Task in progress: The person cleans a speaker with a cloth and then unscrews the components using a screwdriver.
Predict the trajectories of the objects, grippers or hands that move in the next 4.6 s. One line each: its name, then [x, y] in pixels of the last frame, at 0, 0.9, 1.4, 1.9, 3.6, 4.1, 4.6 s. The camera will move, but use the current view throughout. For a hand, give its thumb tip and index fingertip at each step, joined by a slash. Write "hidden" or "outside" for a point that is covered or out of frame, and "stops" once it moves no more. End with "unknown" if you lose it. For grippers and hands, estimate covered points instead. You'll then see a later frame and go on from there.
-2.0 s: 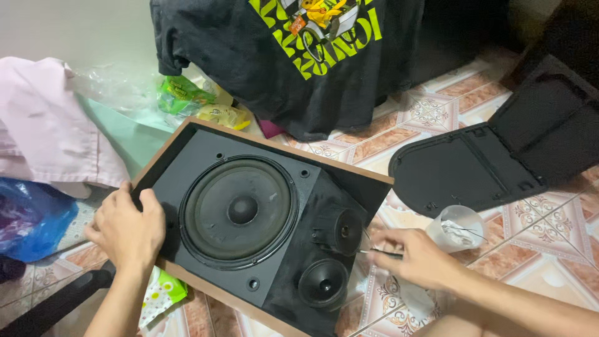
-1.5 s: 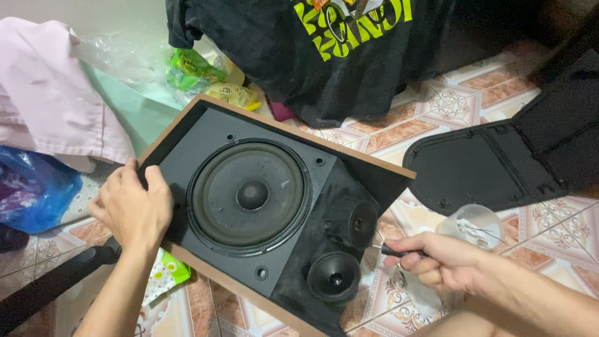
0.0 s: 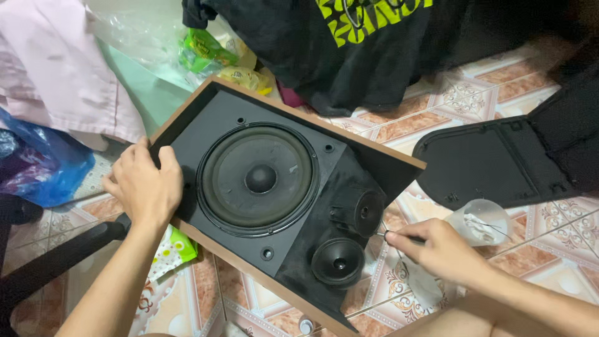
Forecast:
black speaker cabinet with wood trim: [276, 198] [252, 204] [241, 206] [269, 201] hidden [285, 171] [265, 190]
black-handled screwdriver: [401, 238] [515, 164] [460, 184] [461, 225] [394, 179] [392, 178] [389, 179]
right hand: [388, 239]/[397, 252] [500, 176]/[497, 170] [460, 195]/[465, 198] [463, 230]/[456, 221] [367, 179]/[365, 182] [366, 175]/[370, 183] [366, 178]/[372, 187]

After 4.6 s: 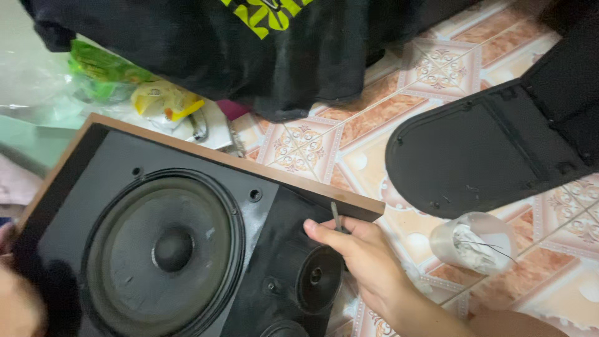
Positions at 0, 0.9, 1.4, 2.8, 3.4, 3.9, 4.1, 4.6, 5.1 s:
black speaker cabinet with wood trim: [195, 253] [191, 246] [191, 245] [186, 243] [188, 248] [198, 245] [201, 244] [206, 242] [209, 248]
black-handled screwdriver: [338, 222] [368, 259] [352, 253] [331, 246] [330, 247] [337, 237] [335, 241] [341, 249] [355, 255]
left hand: [36, 257]/[6, 231] [283, 254]/[318, 220] [282, 248]/[321, 206] [248, 298]/[263, 260] [145, 269]/[168, 239] unknown
right hand: [308, 226]/[318, 235] [383, 279]/[361, 239] [367, 264]/[354, 249] [346, 263]/[338, 232] [354, 270]/[343, 246] [369, 263]/[342, 238] [355, 257]/[360, 249] [368, 272]/[341, 231] [346, 266]/[349, 259]

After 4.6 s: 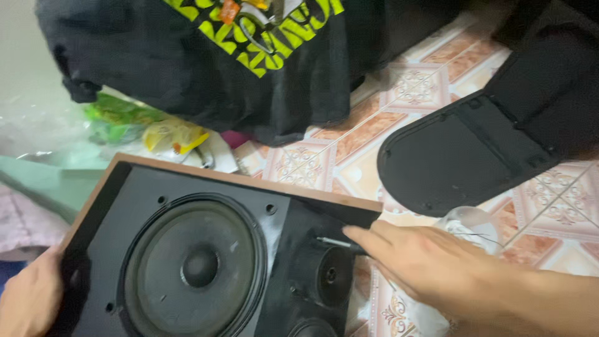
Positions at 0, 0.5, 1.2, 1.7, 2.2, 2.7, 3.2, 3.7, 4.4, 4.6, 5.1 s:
black speaker cabinet with wood trim: [217, 267] [223, 271] [224, 271] [224, 269] [226, 274] [231, 280] [239, 272] [238, 265] [233, 265] [230, 265] [227, 263]
black-handled screwdriver: [352, 247] [364, 252] [365, 250] [353, 242] [363, 246] [354, 246] [355, 237] [371, 233] [364, 241] [344, 243] [348, 243]
left hand: [69, 267]/[69, 257] [53, 263]/[71, 261] [55, 266]/[70, 265] [67, 264]/[71, 253] [59, 256]/[76, 253] [80, 254]/[83, 272] [81, 251]/[83, 274] [86, 250]/[83, 278] [93, 248]/[93, 268] [91, 237]/[86, 269] [83, 241]/[100, 264]
right hand: [378, 265]/[349, 232] [358, 262]/[360, 257] [364, 279]/[356, 235] [360, 239]/[368, 254] [361, 229]/[394, 258] [394, 258]/[359, 238] [391, 251]/[356, 228] [365, 242]/[359, 237] [356, 253]/[351, 231] [359, 261]/[350, 237] [371, 263]/[349, 233]

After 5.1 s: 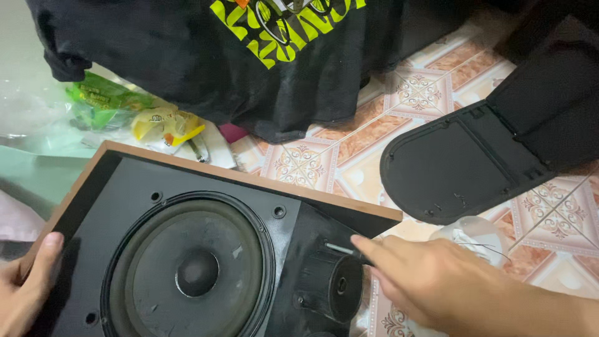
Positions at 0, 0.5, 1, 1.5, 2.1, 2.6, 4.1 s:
black speaker cabinet with wood trim: [217, 267] [222, 271] [228, 276] [215, 313] [215, 313] [228, 310] [264, 247]
black-handled screwdriver: [357, 255] [363, 254] [436, 304] outside [393, 233] [384, 230] outside
right hand: [381, 278]/[358, 244] [364, 264]/[396, 278] [429, 319]/[427, 304] outside [361, 246]/[375, 213] [370, 234]/[374, 231] [339, 1]/[385, 40]

